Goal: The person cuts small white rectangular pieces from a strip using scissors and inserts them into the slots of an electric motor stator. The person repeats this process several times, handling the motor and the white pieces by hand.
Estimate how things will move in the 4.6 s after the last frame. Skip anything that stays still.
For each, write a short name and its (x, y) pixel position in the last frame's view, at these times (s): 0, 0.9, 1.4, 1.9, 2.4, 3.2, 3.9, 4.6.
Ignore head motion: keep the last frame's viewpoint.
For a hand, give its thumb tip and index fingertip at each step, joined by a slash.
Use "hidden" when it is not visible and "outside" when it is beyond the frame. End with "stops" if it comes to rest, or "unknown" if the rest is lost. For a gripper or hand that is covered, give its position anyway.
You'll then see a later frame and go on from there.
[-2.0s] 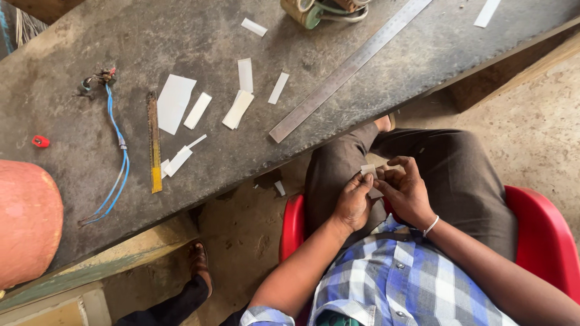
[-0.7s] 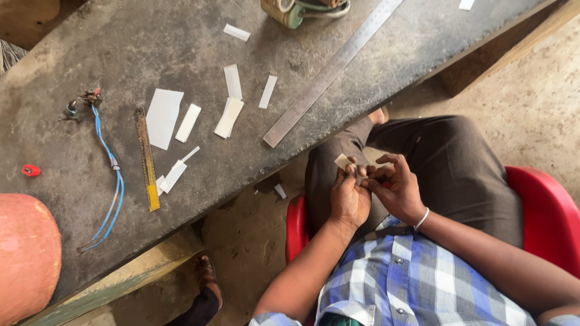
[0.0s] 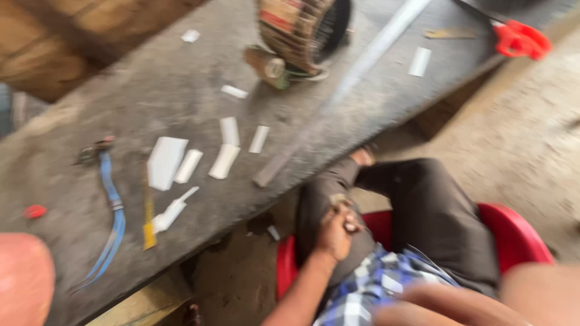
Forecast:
red-handled scissors: (509, 33) (498, 24) (412, 219) (408, 233) (407, 235) (412, 222) (499, 32) (499, 32)
small white paper piece: (343, 205) (342, 201) (359, 191) (374, 192) (373, 193) (378, 206) (365, 206) (413, 202)
left hand: (340, 203)/(347, 204) (344, 202)/(345, 198) (357, 195)/(361, 196) (375, 194)/(374, 192) (375, 196)/(374, 194) (375, 207)/(378, 207) (360, 200)/(360, 196) (218, 188)/(207, 178)
right hand: (377, 317)/(346, 313) (508, 37)/(519, 34) (422, 243)/(406, 226) (412, 252)/(400, 238) (409, 254)/(400, 242) (418, 243)/(406, 233) (444, 91)/(426, 93) (416, 196)/(408, 181)

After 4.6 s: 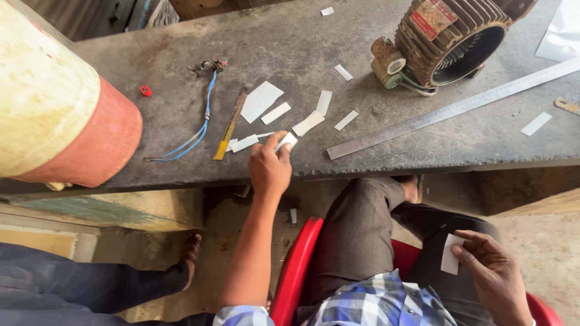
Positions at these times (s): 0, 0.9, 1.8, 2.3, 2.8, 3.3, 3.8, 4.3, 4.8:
small white paper piece: (452, 254) (406, 254) (401, 252) (400, 260) (396, 259) (398, 257) (393, 254) (394, 264) (396, 253)
small white paper piece: (286, 142) (280, 153) stops
left hand: (289, 146)/(284, 134) (407, 240)/(408, 234) (401, 248)/(402, 241) (400, 253)/(400, 245) (396, 251)/(396, 249) (393, 249)/(396, 249) (394, 247)/(393, 251) (397, 260)/(392, 261) (392, 254)/(389, 255)
right hand: (459, 249)/(457, 233) (418, 251)/(419, 246) (403, 256)/(406, 248) (405, 252)/(408, 248) (404, 255)/(399, 252) (408, 256)/(398, 256) (401, 252)/(397, 254) stops

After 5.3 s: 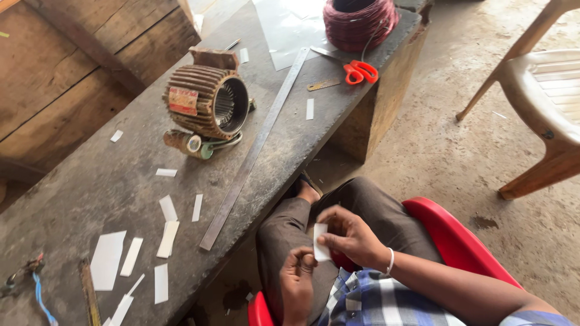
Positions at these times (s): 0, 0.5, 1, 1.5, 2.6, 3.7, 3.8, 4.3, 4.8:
small white paper piece: (321, 242) (316, 255) (314, 253) (321, 257) (325, 259) (319, 256) (308, 262) (194, 266) (206, 249)
left hand: (314, 259)/(316, 253) (315, 258)/(314, 250) (314, 258)/(312, 250) (318, 260)/(315, 255) (318, 263)/(320, 259) (311, 256)/(311, 251) (301, 257)/(300, 253) (209, 265)/(203, 259) (239, 254)/(218, 236)
right hand: (321, 239)/(319, 226) (319, 259)/(320, 257) (323, 256)/(316, 249) (326, 257)/(323, 253) (328, 254)/(325, 256) (318, 244)/(317, 249) (310, 251)/(310, 256) (232, 235)/(209, 226) (219, 232)/(202, 234)

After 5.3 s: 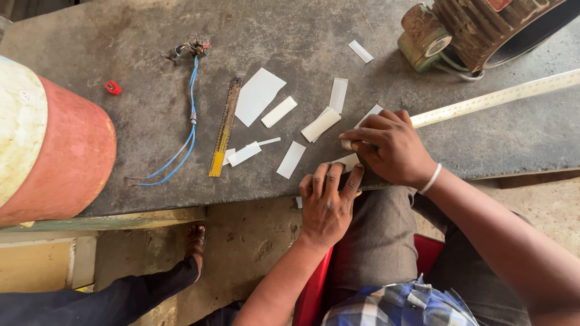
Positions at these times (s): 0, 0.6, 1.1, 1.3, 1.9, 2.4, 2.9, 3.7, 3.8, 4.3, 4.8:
long steel ruler: (498, 98) (508, 98) (539, 97) (532, 96) (516, 93) (516, 93) (521, 95) stops
small white paper piece: (346, 162) (341, 160) (360, 167) (360, 163) (358, 160) (352, 155) (405, 224) (456, 221) (492, 202) (518, 42) (513, 46)
left hand: (358, 189)/(360, 165) (357, 190)/(345, 165) (363, 191)/(368, 168) (381, 200)/(373, 168) (366, 189)/(373, 163) (362, 183)/(357, 163) (401, 228)/(398, 223) (443, 219)/(444, 204) (447, 224)/(449, 198) (434, 225)/(435, 210) (433, 231)/(436, 215)
right hand: (356, 148)/(345, 139) (371, 175)/(361, 165) (380, 155)/(372, 149) (379, 158)/(368, 151) (365, 148)/(355, 136) (374, 170)/(361, 157) (404, 230)/(400, 222) (449, 228)/(456, 210) (478, 210)/(490, 193) (513, 34)/(521, 26) (510, 39)/(514, 32)

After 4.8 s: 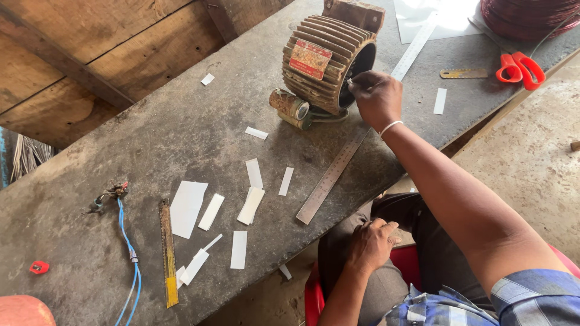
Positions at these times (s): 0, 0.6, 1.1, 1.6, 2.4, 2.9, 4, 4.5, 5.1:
small white paper piece: (355, 85) (351, 84) (349, 83) (362, 88) (383, 95) hidden (362, 237) hidden hidden
small white paper piece: (238, 249) (238, 249) (238, 249) (238, 249) (238, 249) (245, 247) (330, 242) (405, 260) (393, 247)
left hand: (399, 239)/(394, 223) (399, 239)/(394, 223) (396, 242)/(393, 224) (395, 245)/(391, 228) (398, 238)/(403, 230) (272, 270)/(243, 259) (364, 256)/(363, 252) (393, 258)/(401, 256) (388, 243)/(395, 240)
right hand: (351, 82)/(350, 77) (350, 77)/(346, 77) (346, 84)/(349, 83) (348, 85)/(343, 76) (378, 90)/(378, 78) (415, 213)/(414, 209) (344, 239)/(342, 230) (411, 255)/(401, 253) (403, 258)/(403, 235)

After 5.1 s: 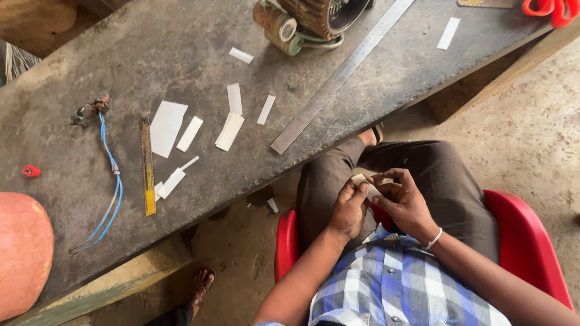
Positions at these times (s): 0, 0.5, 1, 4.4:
left hand: (365, 184)/(372, 181) (357, 183)/(359, 173) (358, 182)/(359, 175) unknown
right hand: (376, 198)/(381, 177) (374, 201)/(381, 181) (370, 198)/(381, 181) (505, 259)/(543, 243)

